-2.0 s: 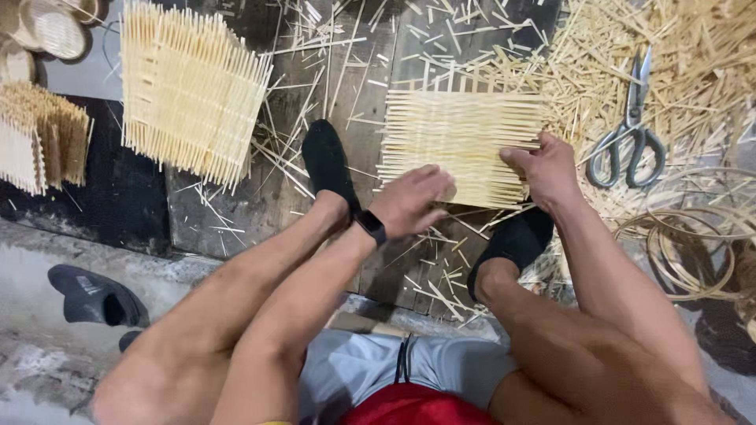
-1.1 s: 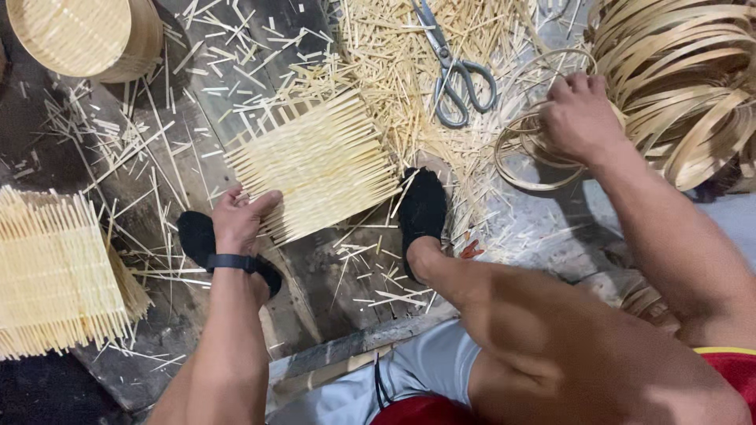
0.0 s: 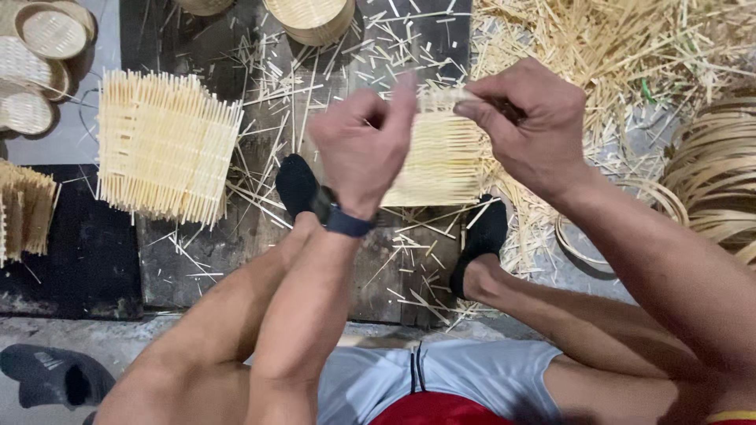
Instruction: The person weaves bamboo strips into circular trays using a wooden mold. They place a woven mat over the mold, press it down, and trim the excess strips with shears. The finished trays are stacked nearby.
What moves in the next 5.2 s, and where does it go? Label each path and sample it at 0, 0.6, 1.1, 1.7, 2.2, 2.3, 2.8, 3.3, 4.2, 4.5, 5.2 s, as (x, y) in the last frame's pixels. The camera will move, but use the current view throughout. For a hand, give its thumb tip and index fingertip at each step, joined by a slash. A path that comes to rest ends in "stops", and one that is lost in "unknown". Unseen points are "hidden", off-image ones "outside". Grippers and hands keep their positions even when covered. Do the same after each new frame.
woven bamboo mat: (435, 159) (435, 159) (435, 159) (435, 159) (435, 159) (435, 159) (435, 159) (378, 140) (418, 91) (445, 114) (515, 61)
thin bamboo hoop: (439, 97) (458, 186) (432, 132) (410, 138) (410, 155) (411, 155) (412, 157) (410, 158) (415, 162) (427, 149) hidden
round wooden mold: hidden hidden hidden hidden hidden hidden hidden hidden hidden (425, 169) (417, 142)
metal shears: (545, 119) (545, 119) (545, 119) (545, 119) (545, 119) (545, 119) (545, 119) (545, 119) (545, 119) (545, 119) (543, 141)
left hand: (414, 70)/(410, 106) (378, 56)/(414, 128) (369, 69)/(376, 93) (359, 121)/(361, 121) (370, 157)/(363, 150) (370, 157)/(362, 152) (371, 159)/(365, 152) (383, 133)/(380, 124) (414, 115)/(407, 127) (427, 139)/(422, 124) (440, 163)/(416, 116)
right hand: (452, 105)/(460, 97) (420, 127)/(419, 108) (501, 68)/(483, 101) (456, 127)/(461, 126) (448, 146)/(454, 140) (447, 145)/(453, 138) (450, 147)/(454, 143) (411, 195)/(416, 143) (426, 114)/(434, 138) (530, 108)/(544, 104) (531, 180)/(550, 166)

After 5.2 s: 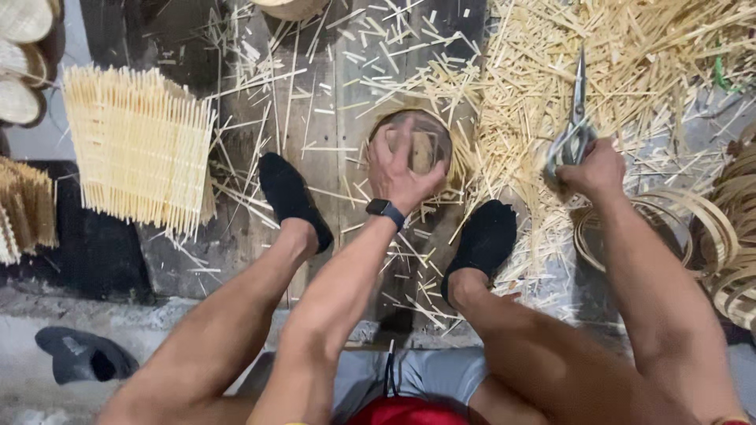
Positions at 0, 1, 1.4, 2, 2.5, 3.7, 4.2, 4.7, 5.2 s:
woven bamboo mat: (425, 148) (437, 157) (436, 148) (428, 149) (431, 149) hidden hidden hidden hidden
thin bamboo hoop: hidden hidden hidden hidden hidden (428, 151) (428, 151) (439, 164) (441, 168)
round wooden mold: (412, 144) (442, 155) (441, 147) (434, 152) (434, 152) (431, 151) (428, 151) (439, 166) (442, 168)
metal shears: (576, 124) (499, 134) (499, 131) (490, 126) (490, 129) (493, 129) (532, 112) (565, 106) (565, 106)
left hand: (441, 166)/(409, 116) (432, 188)/(435, 118) (443, 180)/(426, 126) (411, 178)/(448, 135) (434, 187)/(424, 119) (419, 180)/(444, 124) (421, 158)/(430, 119) (437, 125)/(433, 118) (406, 164)/(398, 160)
right hand: (559, 170)/(584, 152) (515, 153)/(542, 146) (518, 151)/(540, 143) (507, 141)/(533, 129) (507, 146)/(536, 134) (511, 142)/(537, 137) (530, 141)/(549, 132) (471, 153)/(474, 155) (479, 170)/(479, 176)

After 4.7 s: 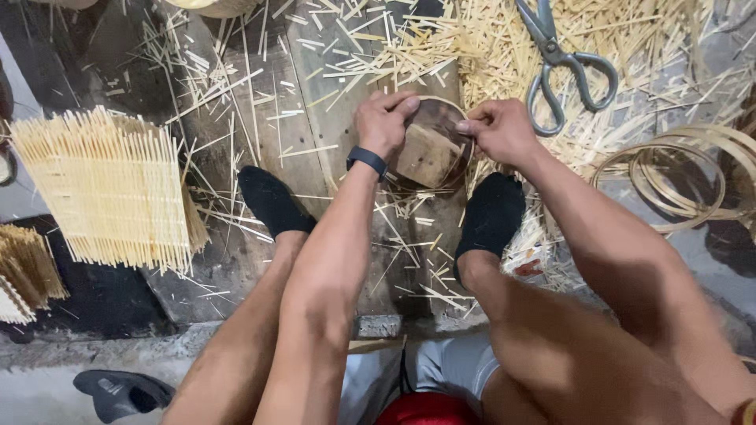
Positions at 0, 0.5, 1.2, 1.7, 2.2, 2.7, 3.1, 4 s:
woven bamboo mat: hidden hidden hidden hidden (366, 146) outside outside outside
thin bamboo hoop: (428, 143) (430, 149) (417, 132) (400, 148) (366, 146) outside outside outside
round wooden mold: (428, 145) (432, 145) (421, 123) (426, 136) (531, 120) (525, 129) (517, 130) (423, 127)
woven bamboo mat: (104, 189) (104, 189) (104, 189) (104, 189) (104, 189) (104, 189) (104, 189) (117, 177)
left hand: (417, 101)/(412, 92) (392, 148)/(385, 145) (397, 154)/(403, 154) (378, 122)/(387, 122) (408, 178)/(393, 145) (250, 9)/outside (246, 9)/outside (189, 167)/(174, 154)
right hand: (458, 125)/(464, 126) (472, 141)/(474, 148) (462, 145)/(464, 147) (430, 157)/(456, 128) (560, 123)/(543, 114) (549, 128)/(531, 110) (538, 130)/(521, 108) (468, 125)/(464, 126)

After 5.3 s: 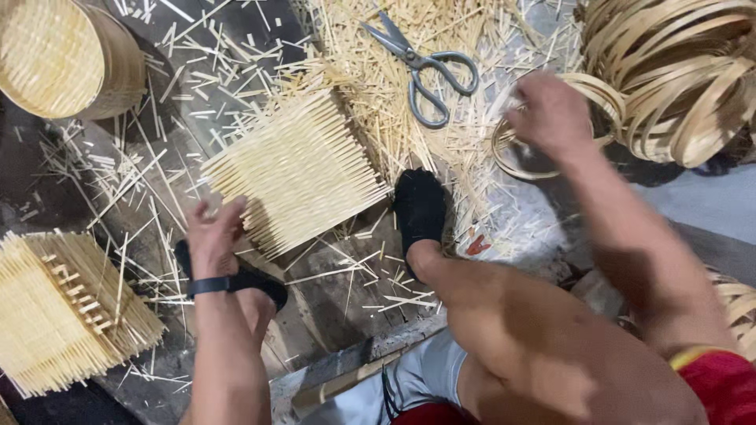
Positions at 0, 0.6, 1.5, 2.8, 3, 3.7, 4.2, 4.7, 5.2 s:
woven bamboo mat: (295, 172) (287, 171) (287, 171) (287, 171) (287, 171) (287, 171) (287, 171) (287, 171) (282, 180)
thin bamboo hoop: (565, 112) (525, 73) (394, 79) (298, 165) (302, 173) (292, 163) (304, 162) stops
thin bamboo hoop: hidden (566, 64) outside (489, 40) stops
left hand: (241, 203)/(210, 200) (242, 174)/(190, 158) (432, 99)/(429, 74) (204, 152)/(228, 163) (212, 140)/(223, 167) (242, 178)/(233, 172) (265, 182)/(256, 180) (269, 180)/(258, 178) (268, 156)/(264, 153)
right hand: (504, 116)/(523, 100) (590, 63)/(600, 52) (600, 44)/(586, 18) (318, 79)/(331, 115) (312, 97)/(336, 132) (330, 137)/(328, 126) (335, 138)/(337, 128) (331, 138)/(334, 131) (325, 194)/(306, 142)

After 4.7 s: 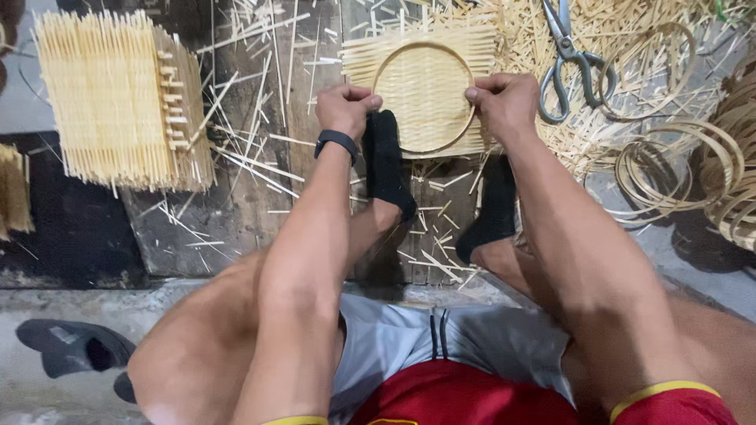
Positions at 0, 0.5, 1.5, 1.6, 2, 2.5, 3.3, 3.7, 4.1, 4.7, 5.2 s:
round wooden mold: hidden hidden hidden hidden (424, 97) (435, 74) (455, 95) (453, 100) stops
metal shears: (567, 50) (567, 50) (567, 50) (567, 50) (567, 50) (567, 64) (522, 84) (514, 78) (513, 72) (520, 73) (509, 70)
woven bamboo mat: (422, 94) (420, 95) (434, 87) (429, 81) (437, 92) (454, 46) (472, 70) (470, 73) (476, 64) stops
left hand: (376, 100)/(367, 94) (394, 76)/(391, 71) (439, 73)/(425, 54) (434, 72)/(420, 41) (418, 154)/(427, 130) (457, 98)/(426, 43) (467, 132)/(451, 65) (457, 146)/(462, 70) (464, 124)/(444, 67) (443, 138)/(470, 77) (467, 128)/(441, 65)
right hand: (467, 87)/(472, 82) (429, 138)/(441, 79) (486, 5)/(474, 23) outside/(551, 7) (555, 121)/(564, 111) (547, 130)/(561, 117) (527, 115)/(551, 98) (528, 103)/(550, 94) (519, 104)/(550, 88) (520, 99)/(547, 83) (514, 101)/(544, 82)

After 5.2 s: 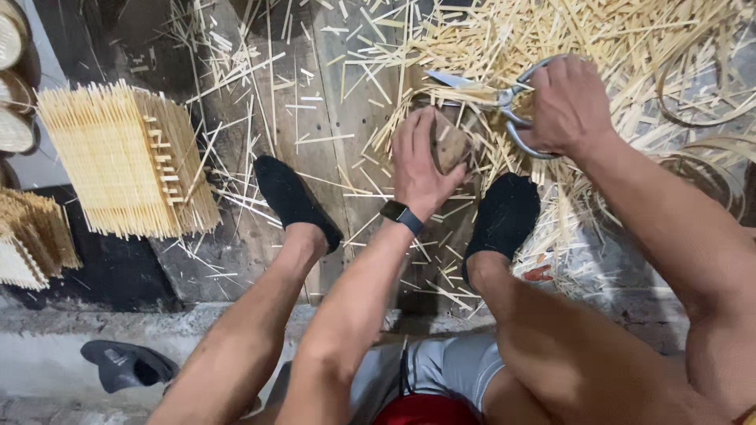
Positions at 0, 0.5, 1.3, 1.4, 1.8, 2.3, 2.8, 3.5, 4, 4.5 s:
metal shears: (506, 97) (505, 95) (508, 93) (513, 93) (510, 93) (502, 100) (563, 78) (599, 51) (603, 42) (603, 42)
thin bamboo hoop: hidden hidden (431, 135) (430, 135) (436, 140) (439, 152) (437, 148) (450, 147) (450, 144) (449, 150)
left hand: (462, 164)/(424, 107) (445, 176)/(437, 107) (432, 169)/(443, 111) (429, 173)/(447, 116) (425, 175)/(464, 133) (424, 182)/(471, 142) (420, 185)/(467, 147) (438, 144)/(418, 105) (427, 103)/(420, 103) (406, 158)/(404, 159)
right hand: (523, 115)/(560, 90) (534, 107)/(564, 94) (520, 112)/(559, 92) (521, 115)/(563, 90) (548, 107)/(561, 85) (525, 118)/(552, 89) (563, 101)/(594, 96) (572, 99)/(613, 65) (479, 117)/(486, 117) (495, 148)/(497, 145)

